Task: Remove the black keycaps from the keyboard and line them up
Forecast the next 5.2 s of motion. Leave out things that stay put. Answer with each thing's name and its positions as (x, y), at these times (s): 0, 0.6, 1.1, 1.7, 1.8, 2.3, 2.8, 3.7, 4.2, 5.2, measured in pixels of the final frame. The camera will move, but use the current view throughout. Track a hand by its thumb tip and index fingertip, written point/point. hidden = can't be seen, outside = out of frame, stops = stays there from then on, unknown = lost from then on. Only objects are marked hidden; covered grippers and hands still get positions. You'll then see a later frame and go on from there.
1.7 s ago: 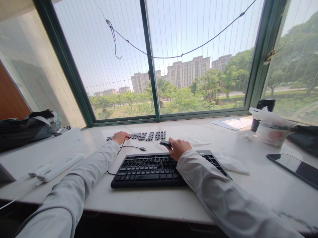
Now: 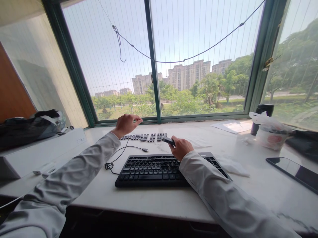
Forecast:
black keycap puller: (169, 141) (176, 136) (168, 142) (164, 146) (163, 146) (161, 146) (156, 146) (157, 150) (173, 137) (162, 144)
left hand: (142, 121)/(140, 121) (163, 151)/(161, 157) (163, 158)/(163, 162) (159, 165)/(159, 165) (159, 165)/(158, 165) (157, 167)/(155, 167) (158, 170)/(157, 166) (158, 167)/(157, 164) (158, 159)/(160, 154) (157, 152)/(156, 142)
right hand: (170, 144)/(172, 143) (172, 128)/(171, 139) (162, 135)/(164, 144) (155, 142)/(162, 149) (155, 143)/(162, 149) (152, 145)/(160, 152) (147, 146)/(154, 154) (147, 149)/(154, 157) (162, 132)/(170, 142) (154, 148)/(158, 150)

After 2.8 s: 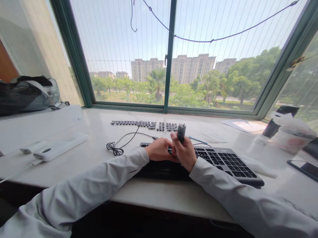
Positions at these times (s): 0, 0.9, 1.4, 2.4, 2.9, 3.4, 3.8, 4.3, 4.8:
black keycap puller: (181, 135) (184, 139) (205, 126) (182, 134) (181, 134) (183, 134) (181, 135) stops
black keycap: hidden hidden hidden (172, 134) (173, 136) (140, 103) (132, 120) (134, 125) hidden
left hand: (178, 161)/(174, 157) (179, 158)/(175, 155) (179, 150)/(178, 144) (176, 142)/(175, 131) (175, 141)/(175, 137) (143, 106)/(141, 102) (133, 122)/(133, 120) (135, 127)/(134, 125) (135, 126)/(134, 125)
right hand: (171, 133)/(175, 144) (173, 137)/(178, 147) (194, 119)/(199, 132) (173, 137)/(174, 140) (174, 136)/(176, 140) (186, 135)/(183, 132) (185, 137)/(183, 133) stops

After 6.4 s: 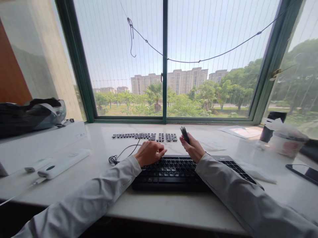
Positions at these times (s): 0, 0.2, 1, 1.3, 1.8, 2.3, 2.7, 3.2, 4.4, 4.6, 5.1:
black keycap puller: (185, 136) (186, 137) (181, 146) (180, 146) (178, 145) (177, 144) (176, 145) (176, 144) (177, 149) (176, 149) (179, 151)
left hand: (166, 151)/(161, 154) (167, 155)/(165, 157) (175, 167)/(173, 167) (173, 167)/(170, 167) (172, 166)/(169, 167) (171, 166)/(169, 166) (172, 167)/(169, 166) (170, 165)/(168, 164) (175, 171)/(170, 168) (174, 171)/(170, 168) (174, 166)/(170, 165)
right hand: (180, 137)/(181, 140) (179, 136)/(183, 142) (172, 145)/(176, 150) (170, 145)/(175, 150) (169, 145)/(173, 151) (168, 144)/(172, 149) (168, 144)/(171, 149) (168, 144)/(171, 149) (167, 149)/(172, 161) stops

